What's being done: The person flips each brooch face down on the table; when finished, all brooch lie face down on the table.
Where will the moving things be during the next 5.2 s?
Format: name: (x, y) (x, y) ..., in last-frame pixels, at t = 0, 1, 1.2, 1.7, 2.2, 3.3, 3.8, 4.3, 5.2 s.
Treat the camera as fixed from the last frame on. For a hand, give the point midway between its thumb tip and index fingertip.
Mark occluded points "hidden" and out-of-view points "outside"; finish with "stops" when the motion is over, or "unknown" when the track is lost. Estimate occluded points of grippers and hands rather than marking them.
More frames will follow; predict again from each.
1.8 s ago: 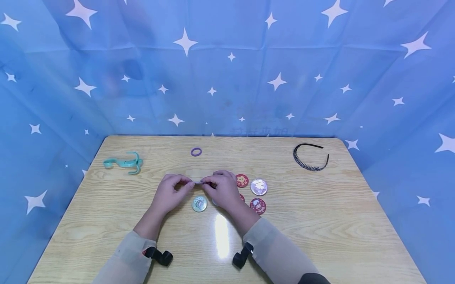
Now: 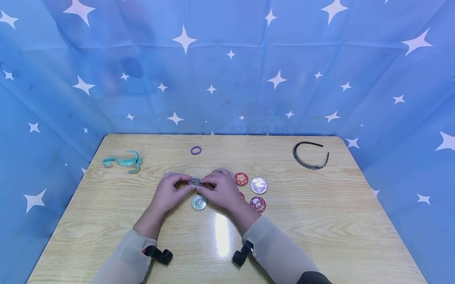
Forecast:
left hand: (198, 183) (199, 185) (200, 185) (199, 185) (199, 185) (208, 181) (219, 178) stops
right hand: (204, 185) (204, 187) (204, 187) (204, 187) (204, 187) (228, 181) (229, 182) (227, 182) (225, 182)

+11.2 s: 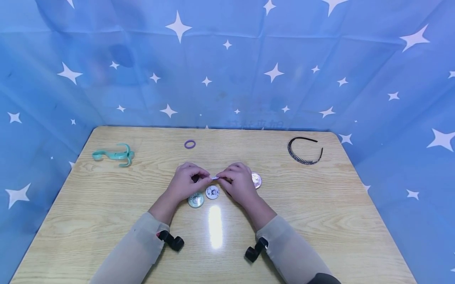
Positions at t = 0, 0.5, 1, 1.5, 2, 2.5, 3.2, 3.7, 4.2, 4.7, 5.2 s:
left hand: (216, 178) (215, 179) (215, 179) (215, 179) (214, 178) (214, 178) (215, 177) (214, 177) (216, 175) (231, 179) (242, 176)
right hand: (222, 178) (219, 182) (219, 181) (219, 181) (219, 180) (220, 180) (221, 179) (225, 174) (234, 176) (244, 175) (248, 175)

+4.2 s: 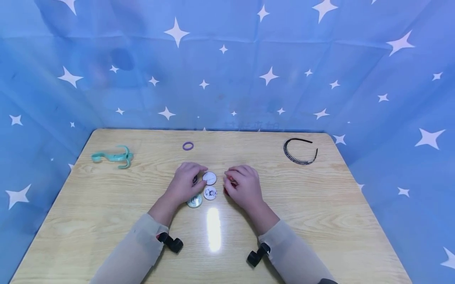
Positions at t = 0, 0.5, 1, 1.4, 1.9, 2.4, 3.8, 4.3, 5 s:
left hand: (213, 176) (228, 179) (239, 176) stops
right hand: (231, 176) (241, 175) (245, 175) (243, 174) stops

